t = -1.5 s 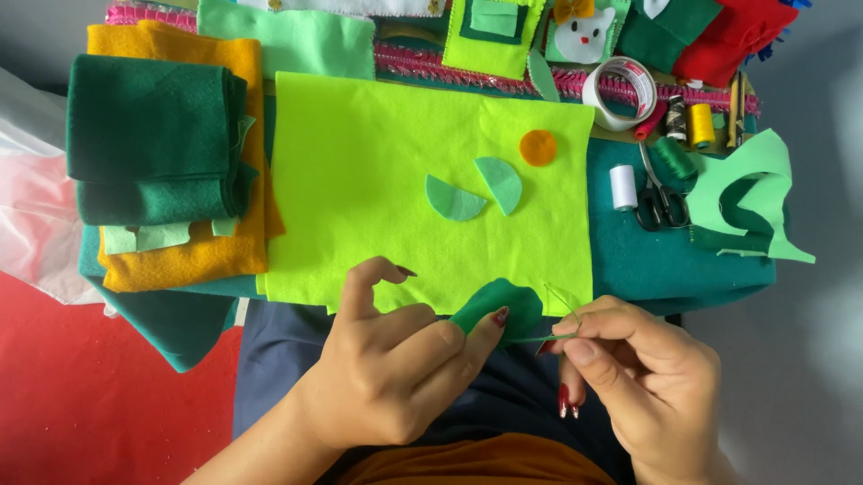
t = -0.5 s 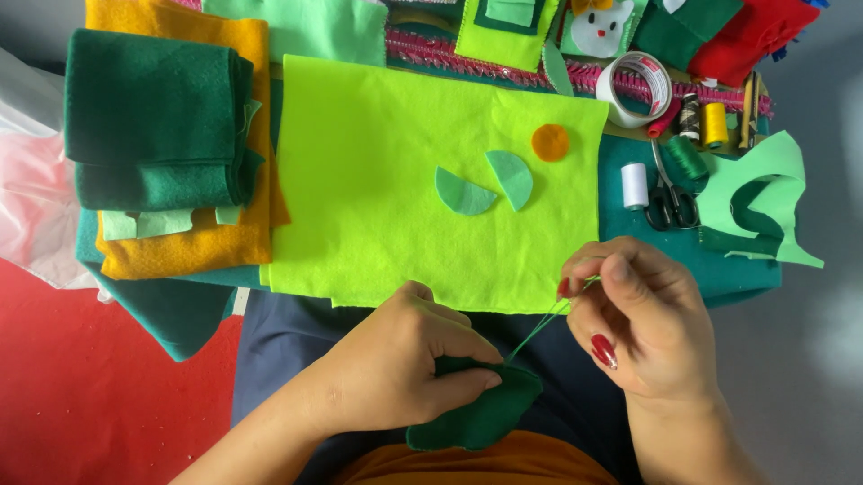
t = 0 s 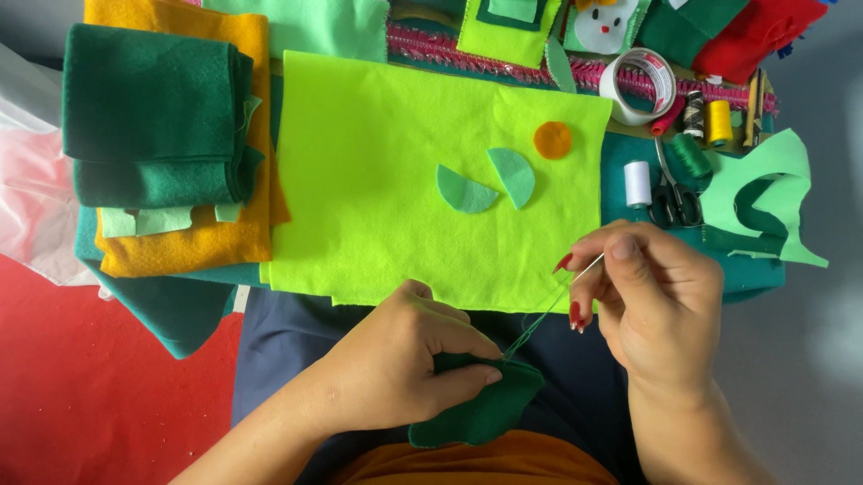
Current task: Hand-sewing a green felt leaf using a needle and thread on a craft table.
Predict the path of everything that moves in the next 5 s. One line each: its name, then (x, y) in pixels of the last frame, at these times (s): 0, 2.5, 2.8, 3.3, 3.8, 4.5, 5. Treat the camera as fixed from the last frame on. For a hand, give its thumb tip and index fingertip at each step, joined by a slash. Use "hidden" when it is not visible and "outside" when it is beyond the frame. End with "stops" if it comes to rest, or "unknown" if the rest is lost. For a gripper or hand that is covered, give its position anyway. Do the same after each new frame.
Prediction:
dark green felt leaf: (481, 401) (471, 329) (493, 314) (509, 310) (513, 315) (527, 317) (539, 355)
sewing needle with green thread: (588, 268) hidden hidden (530, 349) (521, 331) (524, 332) (537, 350)
left hand: (500, 371)/(498, 373) (494, 330)/(489, 329) (495, 314)/(492, 315) (499, 311)/(506, 301) (506, 321)/(515, 312) (516, 328)/(514, 325) (526, 356)/(533, 350)

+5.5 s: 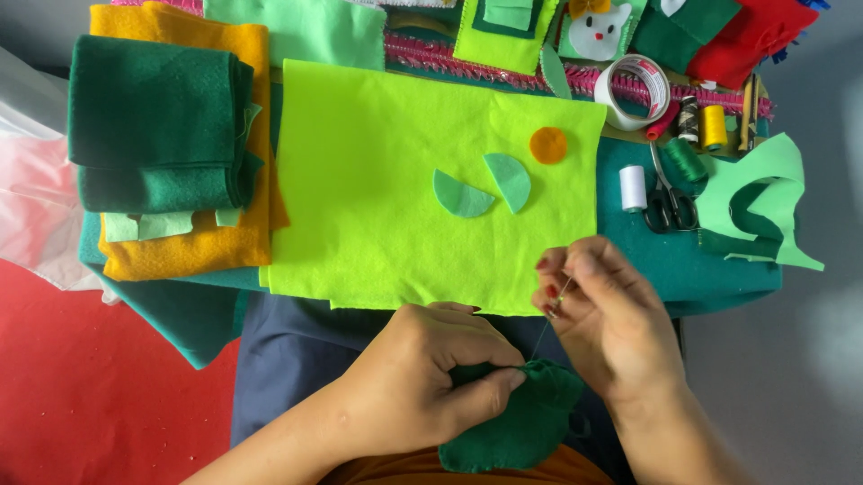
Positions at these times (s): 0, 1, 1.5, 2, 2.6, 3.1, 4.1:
dark green felt leaf: (515, 418) (511, 429) (513, 441) (512, 429) (513, 431) (509, 427) (504, 418)
sewing needle with green thread: (565, 286) (546, 349) (639, 216) (594, 324) (552, 379) (540, 357) (557, 361)
left hand: (520, 375)/(519, 380) (521, 394)/(528, 395) (521, 422)/(529, 415) (520, 399)/(525, 401) (525, 399)/(536, 400) (523, 396)/(531, 398) (540, 392)/(532, 382)
right hand: (580, 266)/(576, 273) (563, 338)/(552, 334) (654, 215)/(650, 210) (605, 312)/(600, 308) (557, 376)/(553, 368) (554, 359)/(549, 359) (580, 356)/(564, 352)

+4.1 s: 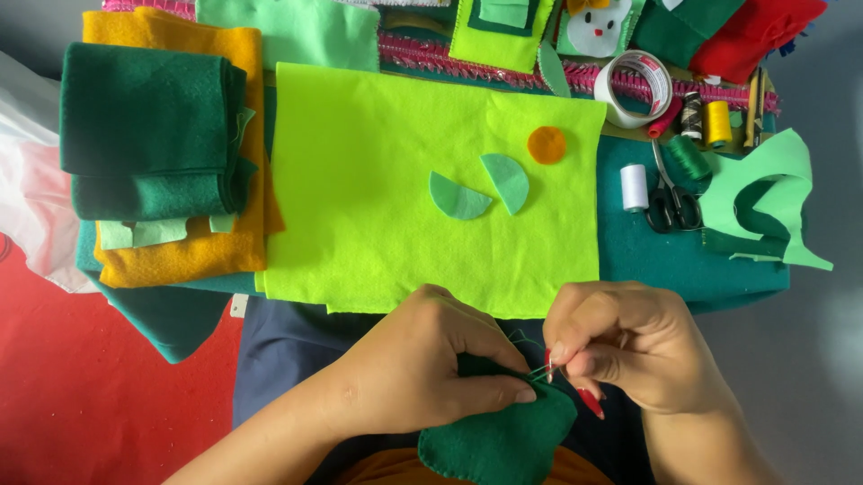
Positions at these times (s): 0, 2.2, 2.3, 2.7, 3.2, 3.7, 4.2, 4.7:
dark green felt leaf: (499, 426) (488, 325) (500, 323) (542, 323) (540, 320) (540, 325) (534, 326) (535, 345)
sewing needle with green thread: (552, 368) hidden hidden (527, 354) (527, 358) (528, 362) stops
left hand: (534, 399)/(527, 388) (495, 324)/(493, 325) (500, 321)/(499, 320) (518, 331)/(517, 330) (520, 332)/(521, 338) (512, 336)/(511, 341) (505, 332)/(510, 348) (519, 354)/(515, 354)

